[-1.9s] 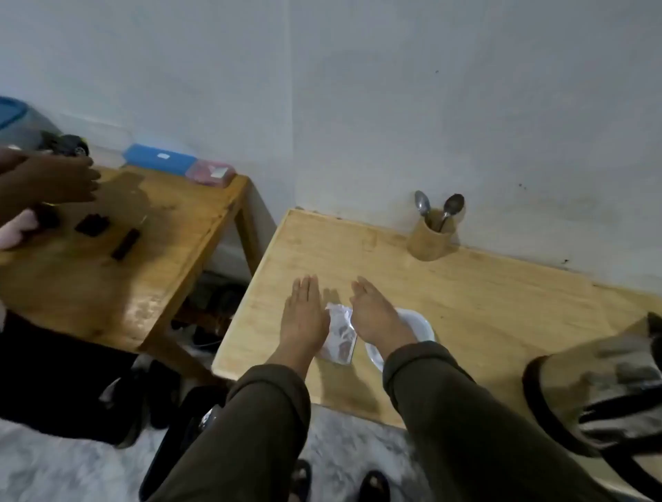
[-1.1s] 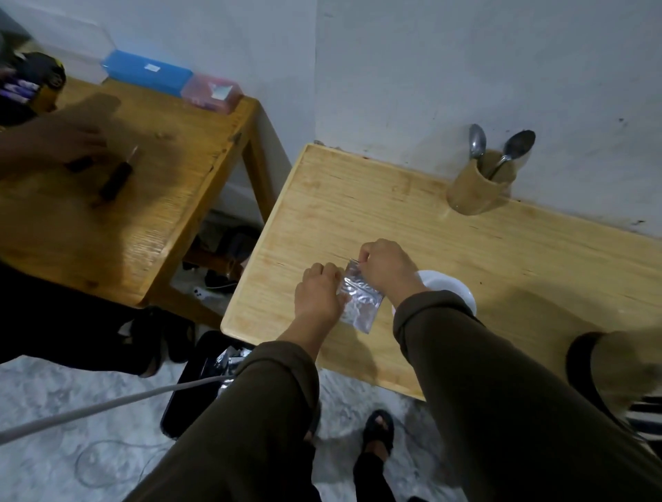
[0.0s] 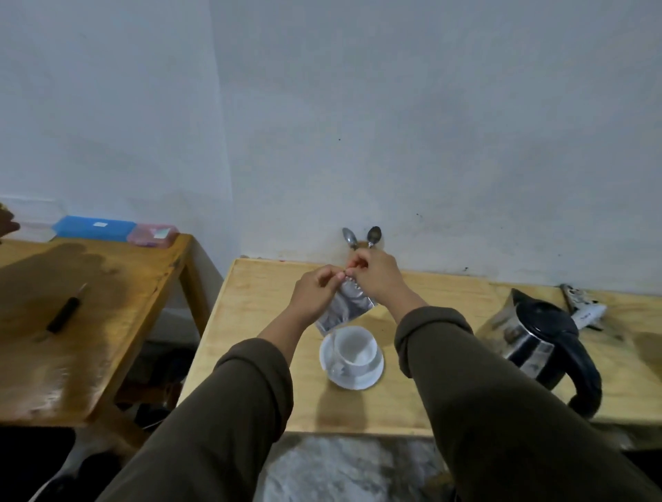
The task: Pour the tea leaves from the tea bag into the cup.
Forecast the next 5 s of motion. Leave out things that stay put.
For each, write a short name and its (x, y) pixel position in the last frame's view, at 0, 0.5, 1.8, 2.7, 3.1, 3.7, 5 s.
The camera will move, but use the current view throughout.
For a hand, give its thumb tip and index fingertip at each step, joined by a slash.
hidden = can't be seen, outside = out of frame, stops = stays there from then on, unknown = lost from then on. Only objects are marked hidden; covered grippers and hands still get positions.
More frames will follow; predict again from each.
silver foil tea packet: (344, 304) (349, 312) (350, 345) (353, 346) (363, 326) stops
left hand: (341, 274)/(346, 278) (348, 277)/(358, 282) (342, 318)/(346, 328) (340, 342)/(344, 346) (342, 327)/(348, 330) (345, 327)/(350, 329) (345, 321)/(354, 326)
right hand: (351, 271)/(347, 270) (357, 276)/(354, 278) (380, 337)/(365, 322) (368, 348)/(366, 345) (372, 335)/(375, 345) (372, 331)/(373, 345) (366, 337)/(373, 345)

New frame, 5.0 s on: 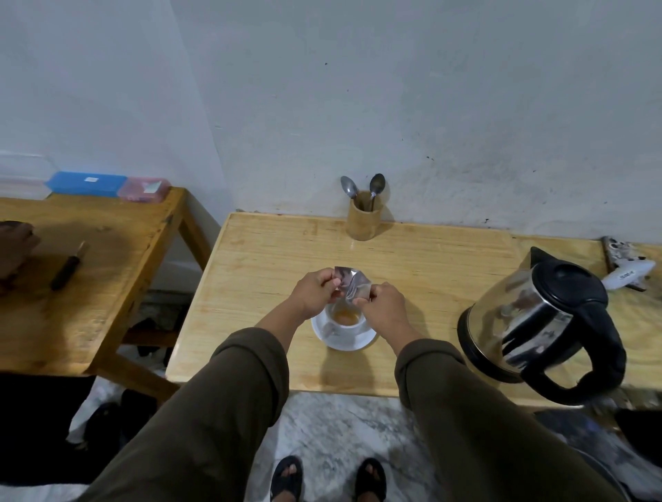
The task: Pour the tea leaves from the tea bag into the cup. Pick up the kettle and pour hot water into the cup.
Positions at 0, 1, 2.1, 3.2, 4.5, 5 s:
silver foil tea packet: (351, 285) (349, 301) (286, 320) stops
steel electric kettle with black handle: (538, 323) (538, 323) (538, 323) (538, 323) (496, 303) (441, 316)
left hand: (334, 281)/(342, 288) (340, 306)/(341, 301) (263, 328)/(271, 321) (322, 360)/(315, 343) (327, 323)/(331, 338) (326, 326)/(327, 332)
right hand: (356, 299)/(364, 308) (373, 294)/(368, 296) (295, 328)/(291, 333) (394, 303)/(390, 306) (556, 311)/(572, 313) (453, 301)/(465, 278)

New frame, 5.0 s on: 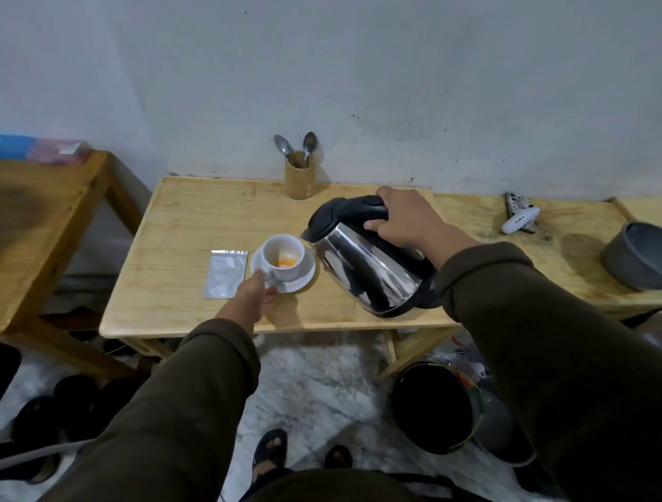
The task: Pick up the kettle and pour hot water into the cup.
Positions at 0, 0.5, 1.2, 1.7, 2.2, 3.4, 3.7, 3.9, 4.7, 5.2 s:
steel electric kettle with black handle: (367, 254) (360, 258) (354, 263) (352, 262) (352, 261) (362, 258) (387, 250) (413, 240) (438, 245) (436, 246)
left hand: (263, 268)/(266, 278) (267, 271)/(272, 281) (265, 270)/(270, 281) (266, 271)/(273, 281) (265, 271)/(269, 281) (274, 268)/(264, 284) (275, 283)/(276, 287) (284, 287)/(284, 292) (301, 291)/(306, 306) (299, 290)/(292, 295)
right hand: (364, 221)/(375, 204) (334, 215)/(342, 194) (326, 219)/(330, 204) (322, 218)/(327, 204) (322, 215)/(327, 202) (347, 212)/(360, 191) (398, 209)/(417, 197) (442, 215)/(458, 213) (470, 250)/(482, 251) (466, 260)/(480, 256)

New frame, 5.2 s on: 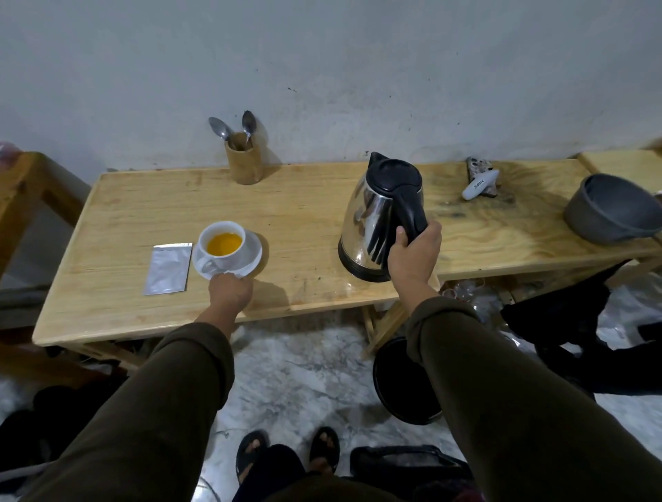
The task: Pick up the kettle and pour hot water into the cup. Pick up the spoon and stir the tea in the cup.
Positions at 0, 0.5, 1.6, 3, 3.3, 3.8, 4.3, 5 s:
metal spoon: (229, 141) (229, 141) (229, 141) (202, 141) (237, 218) (233, 246) (211, 217) (220, 221)
left hand: (240, 277)/(236, 283) (226, 278)/(225, 281) (212, 260)/(213, 265) (211, 260)/(213, 266) (214, 261)/(208, 270) (211, 255)/(195, 258) (209, 254)/(196, 250) (208, 253)/(199, 243)
right hand: (401, 229)/(417, 223) (379, 221)/(406, 203) (227, 147)/(232, 147) (197, 136)/(202, 144) (233, 218)/(239, 224) (243, 243)/(238, 240) (215, 198)/(213, 202) (224, 207)/(222, 213)

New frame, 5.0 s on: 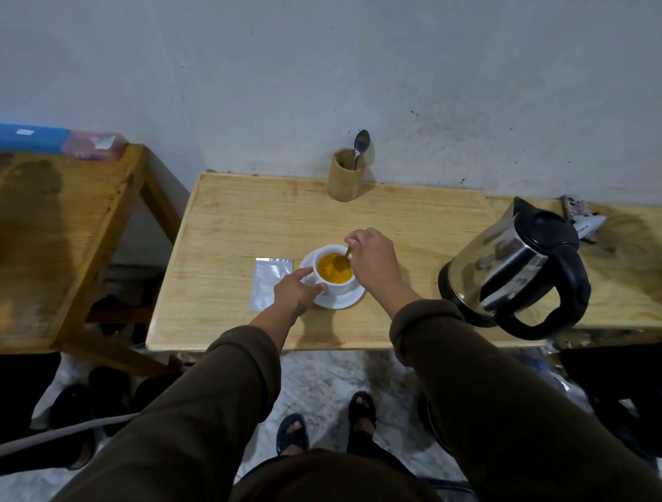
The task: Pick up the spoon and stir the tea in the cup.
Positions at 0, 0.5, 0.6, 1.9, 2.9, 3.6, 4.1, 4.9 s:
metal spoon: (348, 252) (348, 251) (344, 249) (339, 257) (335, 254) (338, 262) (366, 291) (387, 287)
left hand: (325, 280)/(310, 265) (325, 280)/(310, 265) (325, 280)/(310, 266) (325, 280)/(310, 265) (326, 280)/(310, 265) (327, 282)/(311, 268) (326, 281)/(312, 272) (322, 281)/(317, 292)
right hand: (357, 239)/(348, 242) (359, 237)/(350, 239) (355, 240)/(345, 242) (346, 241)/(336, 248) (343, 241)/(334, 246) (343, 251)/(335, 255) (368, 291)/(369, 299) (388, 316)/(392, 310)

